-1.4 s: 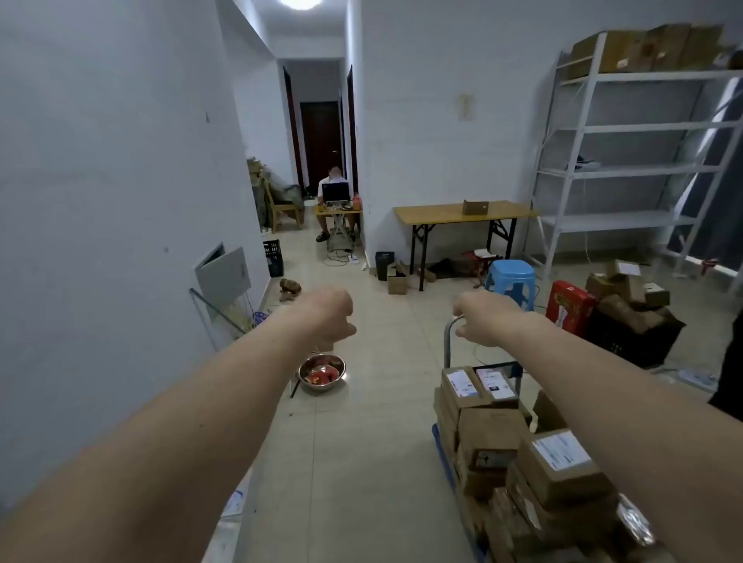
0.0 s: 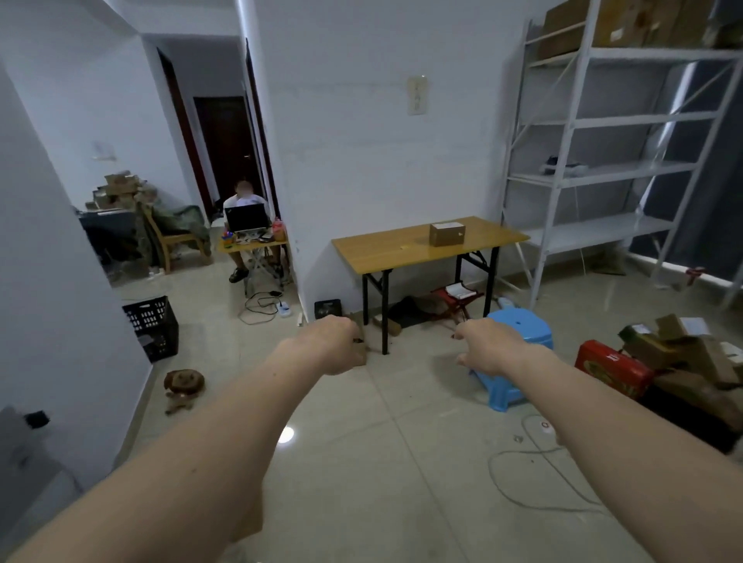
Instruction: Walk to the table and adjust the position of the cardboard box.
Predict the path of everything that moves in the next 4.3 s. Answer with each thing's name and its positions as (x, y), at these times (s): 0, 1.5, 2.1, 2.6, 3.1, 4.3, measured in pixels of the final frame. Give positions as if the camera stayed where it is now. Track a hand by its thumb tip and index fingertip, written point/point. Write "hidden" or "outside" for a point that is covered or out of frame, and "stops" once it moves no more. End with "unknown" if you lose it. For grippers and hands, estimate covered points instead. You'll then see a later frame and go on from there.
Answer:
left hand: (360, 353)/(355, 339) (408, 212)/(406, 210) (425, 202)/(424, 202) (438, 201)/(438, 202) (434, 206)/(432, 206) (430, 231)/(426, 229)
right hand: (457, 356)/(459, 340) (436, 216)/(438, 213) (444, 201)/(443, 202) (449, 199)/(447, 200) (445, 203)/(443, 203) (441, 215)/(436, 212)

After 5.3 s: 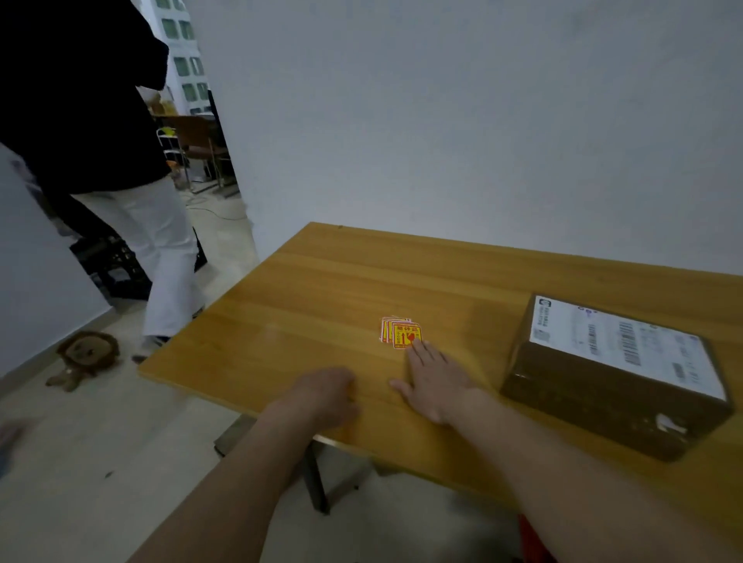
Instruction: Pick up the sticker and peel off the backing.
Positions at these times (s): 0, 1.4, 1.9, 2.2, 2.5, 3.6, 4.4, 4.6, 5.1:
yellow and red fragile sticker: (405, 335) (470, 486) (638, 479) (630, 454) (637, 443) (639, 455) (625, 451) (639, 464) (640, 468)
left hand: (361, 400)/(354, 375) (451, 450)/(469, 421) (666, 498)/(669, 492) (676, 481)/(680, 474) (692, 463)/(738, 476) (693, 490)/(701, 477) (687, 489)/(669, 463) (708, 492)/(712, 490) (694, 496)/(727, 499)
right hand: (391, 377)/(409, 342) (510, 510)/(495, 507) (675, 494)/(682, 507) (682, 464)/(675, 476) (710, 457)/(689, 474) (696, 485)/(696, 501) (696, 484)/(704, 490) (696, 482)/(701, 482) (702, 484)/(709, 527)

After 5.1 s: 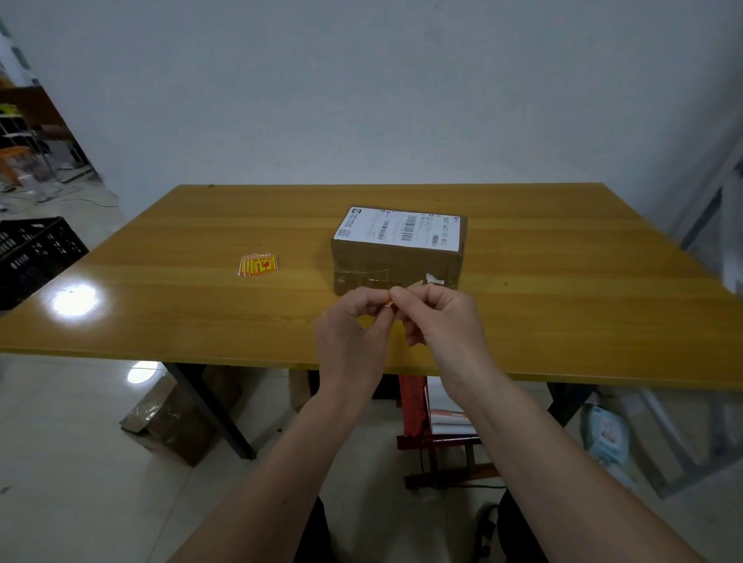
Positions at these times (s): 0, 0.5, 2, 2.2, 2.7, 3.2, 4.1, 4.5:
yellow and red fragile sticker: (391, 304) (393, 299) (394, 308) (400, 316) stops
right hand: (393, 289)/(392, 312) (386, 294)/(387, 310) (397, 294)/(403, 289) (399, 294)/(399, 289) (398, 297)/(394, 281) (398, 297)/(398, 282) (392, 302)/(396, 303) (394, 304)/(395, 307)

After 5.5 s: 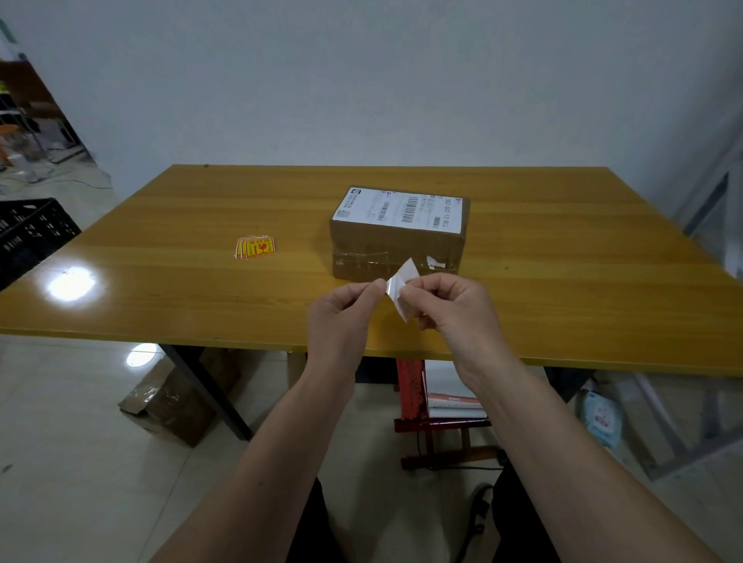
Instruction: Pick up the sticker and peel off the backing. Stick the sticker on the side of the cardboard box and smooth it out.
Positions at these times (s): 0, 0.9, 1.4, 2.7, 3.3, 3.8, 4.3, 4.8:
yellow and red fragile sticker: (402, 288) (393, 285) (387, 283) (394, 287) (429, 284) (429, 284) (428, 293) (400, 268)
white sticker backing paper: (406, 287) (402, 286) (400, 283) (469, 268) (490, 318) hidden hidden hidden
left hand: (384, 279)/(394, 285) (370, 281)/(377, 286) (360, 281)/(365, 283) (368, 281)/(375, 284) (398, 279)/(406, 281) (401, 285)/(407, 284) (403, 301)/(409, 295) (385, 291)/(371, 276)
right hand: (401, 293)/(399, 297) (407, 289)/(405, 293) (411, 285)/(412, 289) (479, 277)/(479, 281) (496, 299)/(497, 305) (457, 273)/(440, 304) (452, 279)/(436, 300) (423, 293)/(425, 299)

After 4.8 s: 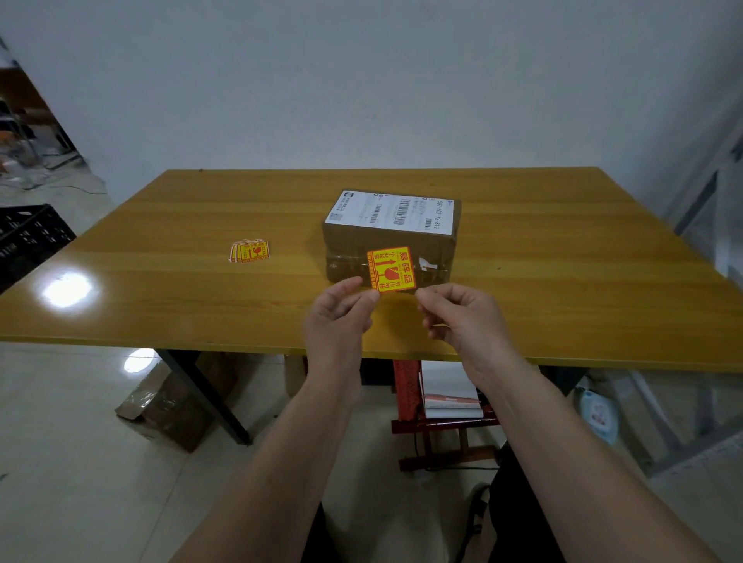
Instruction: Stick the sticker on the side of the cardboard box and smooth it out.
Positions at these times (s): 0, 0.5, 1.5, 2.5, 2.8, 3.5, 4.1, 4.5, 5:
yellow and red fragile sticker: (391, 269) (400, 276) (407, 288) (430, 255) (429, 255) (429, 254) (429, 255) (430, 257) (441, 260)
left hand: (376, 292)/(363, 278) (380, 285)/(365, 272) (396, 279)/(396, 278) (403, 251)/(404, 213) (409, 247)/(404, 215) (414, 239)/(404, 217) stops
right hand: (415, 294)/(417, 300) (415, 286)/(416, 299) (418, 282)/(420, 282) (440, 252)/(439, 255) (440, 251)/(439, 254) (439, 249)/(439, 254) (441, 240)/(440, 254) (435, 235)/(443, 251) (452, 244)/(449, 261)

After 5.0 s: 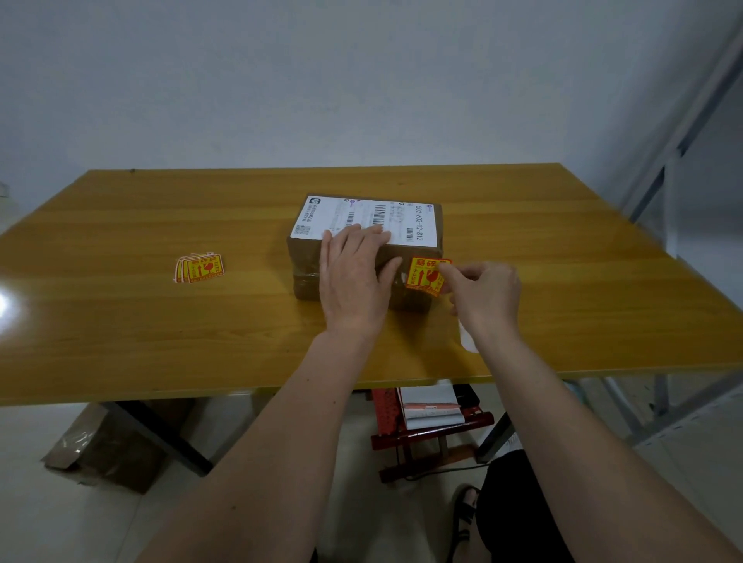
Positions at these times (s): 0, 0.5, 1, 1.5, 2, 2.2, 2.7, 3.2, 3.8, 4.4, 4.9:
yellow and red fragile sticker: (427, 275) (413, 282) (412, 275) (413, 269) stops
left hand: (394, 254)/(384, 229) (389, 252)/(383, 227) (380, 246)/(382, 227) (390, 250)/(384, 226) (393, 251)/(384, 227) (394, 251)/(383, 227) (394, 251)/(383, 229) (395, 250)/(383, 231) (393, 252)/(384, 230) (396, 261)/(384, 232) (395, 276)/(385, 233)
right hand: (438, 256)/(436, 275) (420, 279)/(429, 285) (418, 271)/(422, 279) (421, 263)/(427, 269) (421, 263)/(425, 270) (420, 263)/(424, 271) (422, 257)/(424, 264) (441, 260)/(428, 271) (411, 248)/(429, 223) (422, 263)/(425, 231) (402, 276)/(431, 233)

